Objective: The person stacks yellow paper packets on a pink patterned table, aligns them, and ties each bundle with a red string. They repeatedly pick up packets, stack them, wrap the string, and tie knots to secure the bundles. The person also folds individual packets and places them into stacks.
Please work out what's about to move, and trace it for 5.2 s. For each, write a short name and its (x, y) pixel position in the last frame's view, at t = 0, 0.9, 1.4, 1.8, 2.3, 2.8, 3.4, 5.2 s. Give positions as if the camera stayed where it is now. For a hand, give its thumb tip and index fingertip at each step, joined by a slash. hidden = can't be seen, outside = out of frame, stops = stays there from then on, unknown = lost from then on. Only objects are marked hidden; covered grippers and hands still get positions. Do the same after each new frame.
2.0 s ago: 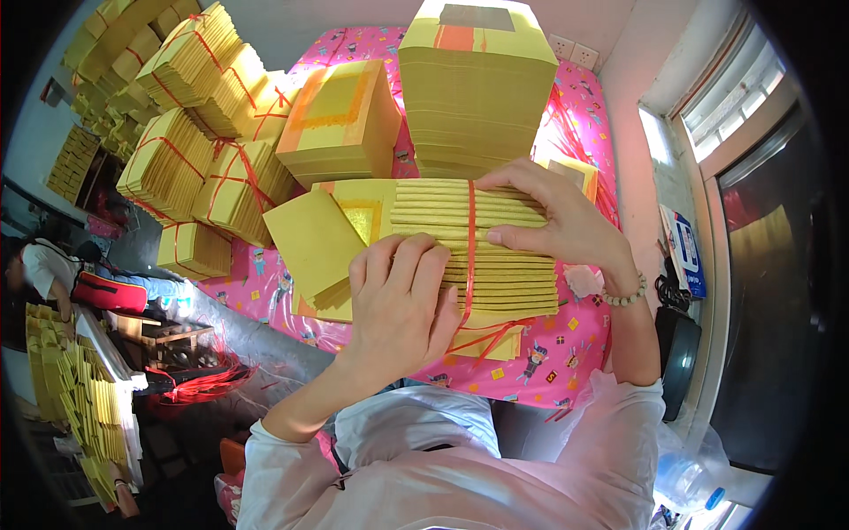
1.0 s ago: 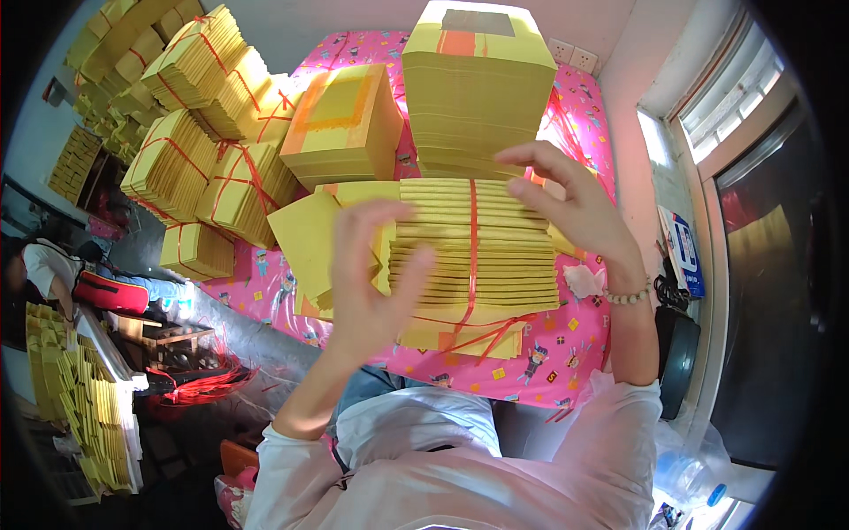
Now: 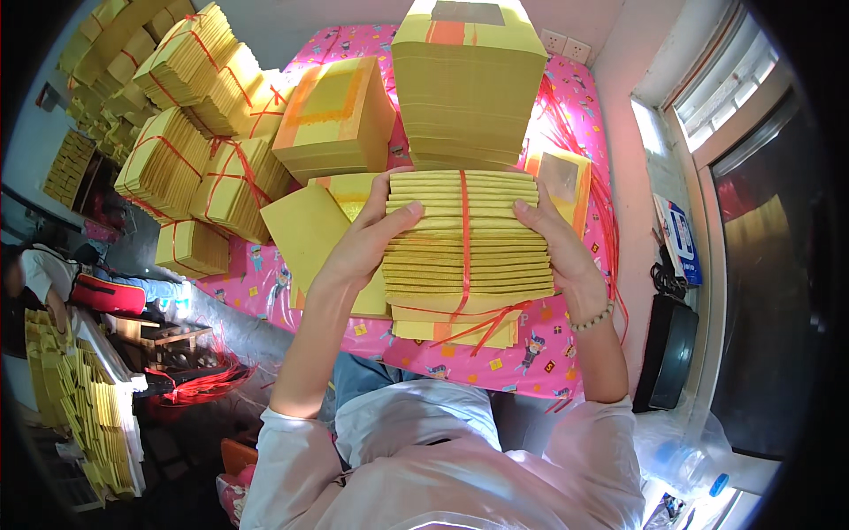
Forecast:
yellow paper bundle tied with red string: (467, 240) (468, 239) (468, 240) (468, 244) (476, 224) (473, 226) (470, 224) (462, 212)
left hand: (422, 203)/(416, 175) (416, 163)/(422, 176) (416, 162)/(430, 167) (371, 209)/(403, 197) (368, 166)/(396, 143) (385, 206)/(404, 166) (464, 297)/(403, 193) (486, 220)/(461, 138)
right hand: (519, 198)/(512, 174) (532, 169)/(505, 176) (519, 178)/(502, 172) (544, 307)/(538, 173) (529, 315)/(579, 185) (492, 305)/(508, 240) (506, 307)/(523, 185) (504, 224)/(506, 190)

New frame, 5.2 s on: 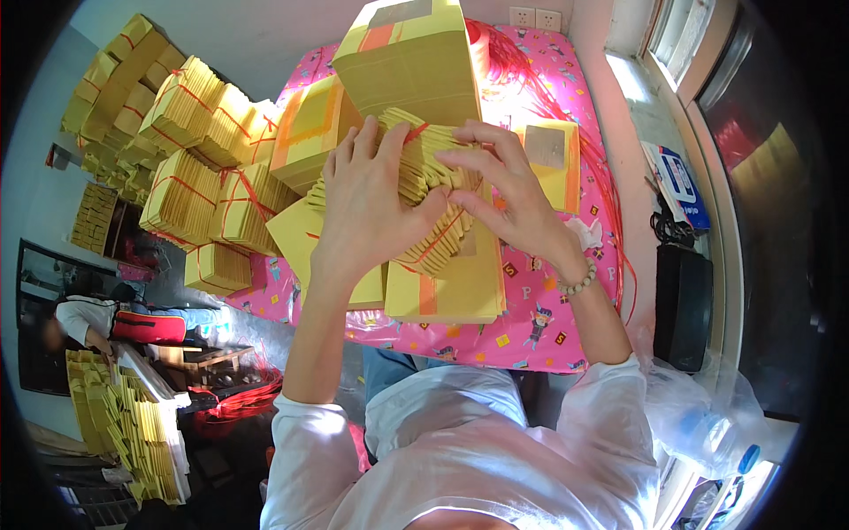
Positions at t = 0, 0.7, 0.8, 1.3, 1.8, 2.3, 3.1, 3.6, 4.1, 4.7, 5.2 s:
yellow paper bundle tied with red string: (405, 189) (394, 189) (392, 189) (393, 189) (405, 188) (403, 189) (407, 188) (407, 189) (410, 190) (373, 189) (439, 199)
left hand: (438, 194)/(401, 125) (436, 220)/(399, 152) (434, 209)/(401, 155) (420, 207)/(403, 163) (398, 174)/(362, 133) (385, 155)/(360, 151) (391, 142)/(361, 152) (390, 144)/(362, 154) (377, 136)/(359, 147) (318, 141)/(328, 142) (330, 220)/(383, 192)
right hand: (456, 194)/(445, 161) (446, 198)/(424, 171) (442, 197)/(421, 172) (447, 205)/(434, 181) (454, 207)/(440, 179) (453, 197)/(442, 176) (469, 184)/(454, 157) (464, 184)/(449, 156) (466, 186)/(473, 146) (437, 188)/(442, 155) (408, 177)/(367, 118)

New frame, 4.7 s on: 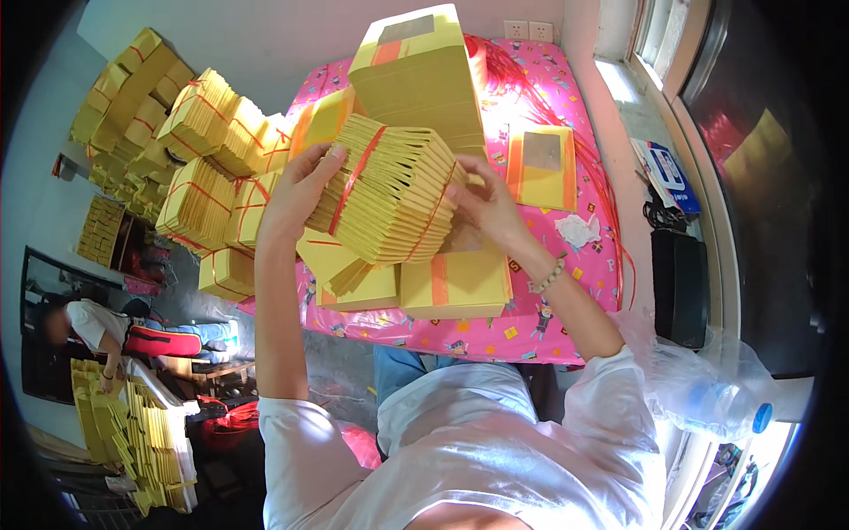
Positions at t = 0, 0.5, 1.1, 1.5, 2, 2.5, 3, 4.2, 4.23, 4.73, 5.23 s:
yellow paper bundle tied with red string: (386, 189) (438, 199) (415, 201) (401, 222) (414, 227) (422, 233) (408, 237) (418, 240) (416, 239) (430, 229) (251, 286)
left hand: (338, 145)/(344, 148) (347, 220)/(395, 195) (380, 229)/(383, 195) (359, 219)/(333, 173) (453, 215)/(415, 164) (457, 226)/(426, 169) (465, 288)/(440, 244) (463, 283)/(459, 262) (463, 283)/(459, 262) (455, 292)/(386, 236) (297, 334)/(323, 271)
right hand: (444, 187)/(447, 159) (419, 173)/(382, 123) (457, 202)/(466, 112) (475, 258)/(473, 188) (481, 275)/(475, 228) (481, 280)/(475, 232) (478, 278)/(466, 240) (475, 274)/(465, 243) (475, 273)/(464, 243) (491, 282)/(514, 212) (378, 287)/(325, 224)

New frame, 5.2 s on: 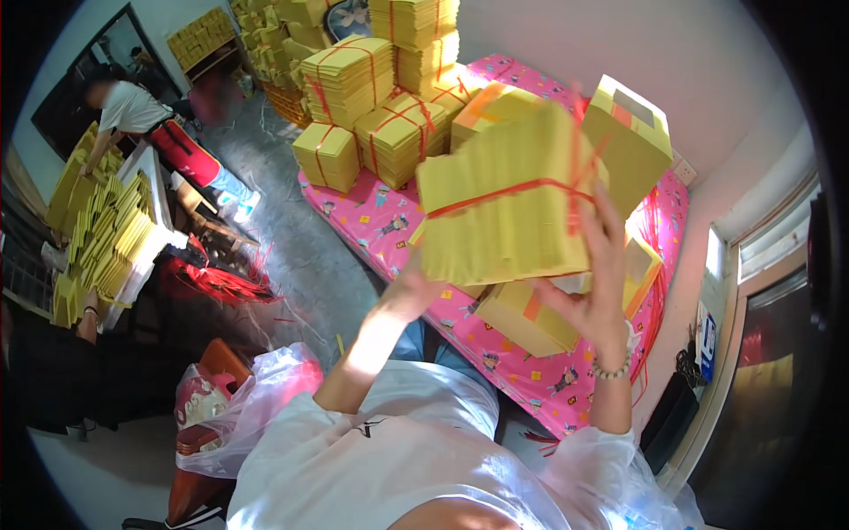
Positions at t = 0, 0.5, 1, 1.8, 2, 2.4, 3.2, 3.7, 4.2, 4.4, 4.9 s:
yellow paper bundle tied with red string: (511, 199) (338, 166) (307, 17) (332, 22) (336, 23) (317, 23) (336, 24) stops
left hand: (430, 259)/(457, 222) (293, 205)/(325, 175) (269, 36)/(302, 28) (299, 33)/(323, 30) (311, 32)/(319, 40) (298, 42)/(295, 57) (505, 317)/(523, 286) (506, 311)/(519, 294) (511, 303)/(516, 293) stops
right hand: (536, 275)/(576, 206) (415, 242)/(372, 212) (553, 263)/(560, 222) (570, 299)/(582, 269) (568, 306)/(579, 276) (563, 318)/(569, 301) (548, 344)/(572, 310) (553, 345)/(570, 318) (559, 332)/(563, 328) stops

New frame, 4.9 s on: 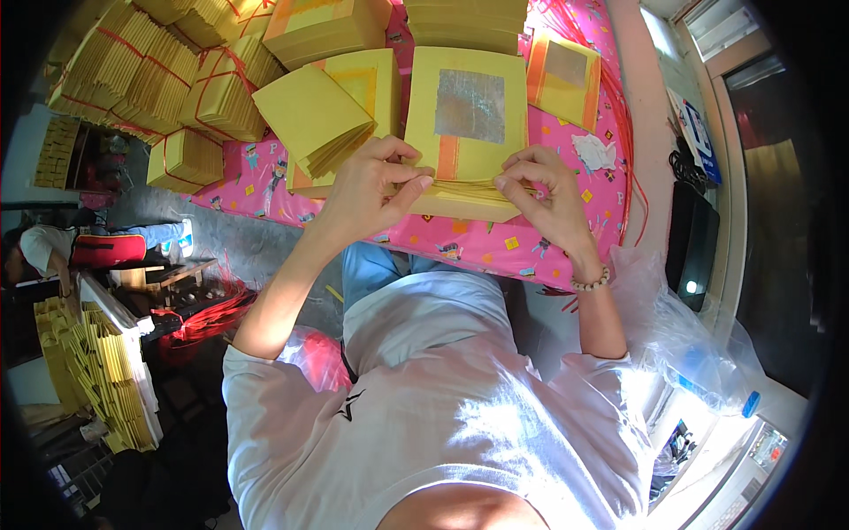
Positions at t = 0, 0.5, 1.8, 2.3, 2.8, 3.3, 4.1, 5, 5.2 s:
thin bunch of yellow sheets with silver foil: (467, 118) (467, 115) (453, 103) (501, 115) (483, 120) (485, 91) (484, 90) (483, 118) (481, 135)
left hand: (424, 184)/(428, 172) (460, 185)/(469, 142) (396, 102)/(383, 67) (479, 110)/(473, 67) (461, 125)/(457, 93) (476, 74)/(474, 59) (475, 73)/(474, 58) (466, 109)/(459, 71) (470, 123)/(464, 84)
right hand: (504, 184)/(508, 181) (500, 172)/(504, 160) (550, 71)/(521, 56) (490, 94)/(486, 63) (490, 148)/(502, 102) (507, 84)/(496, 73) (503, 86)/(496, 69) (518, 102)/(507, 93) (527, 99)/(514, 95)

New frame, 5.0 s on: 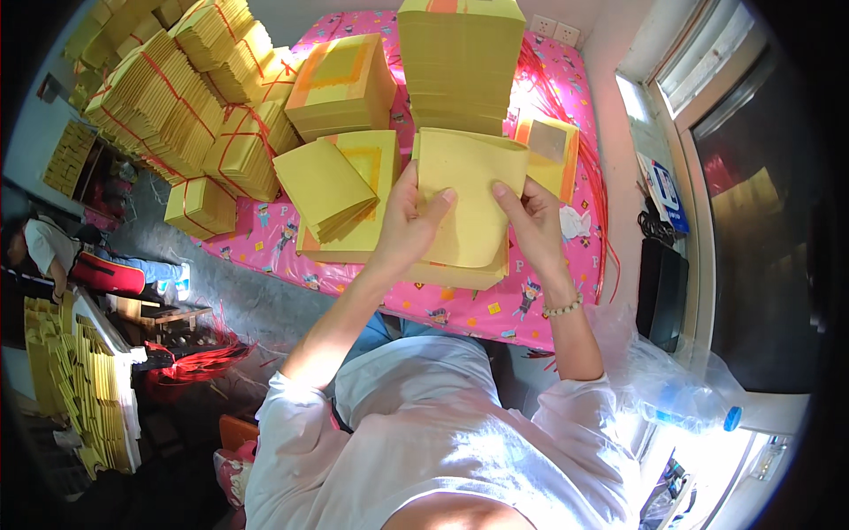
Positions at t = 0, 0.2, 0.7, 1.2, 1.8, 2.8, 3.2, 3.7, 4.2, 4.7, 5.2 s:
thin bunch of yellow sheets with silver foil: (468, 199) (468, 213) (467, 224) (473, 224) (476, 211) (549, 262) stops
thin bunch of yellow sheets with silver foil: (449, 236) (449, 236) (449, 236) (449, 236) (449, 236) (449, 236) (449, 236) (463, 208) (463, 207) (464, 204) (470, 202)
left hand: (454, 191)/(450, 158) (457, 203)/(454, 168) (456, 207)/(458, 178) (458, 205)/(460, 178) (459, 191)/(453, 161) (436, 261)/(447, 227) (426, 271)/(437, 240) (429, 265)/(430, 244) (432, 250)/(423, 245) (433, 248)/(423, 247) (438, 264)/(437, 239)
right hand: (497, 184)/(489, 176) (504, 181)/(495, 177) (506, 209)/(497, 218) (494, 240)/(483, 243) (493, 262)/(486, 268) (580, 269)/(591, 263) (531, 268)/(542, 251) (500, 263)/(506, 252) (499, 265)/(506, 256) (500, 260)/(505, 255) (497, 252)/(508, 246)

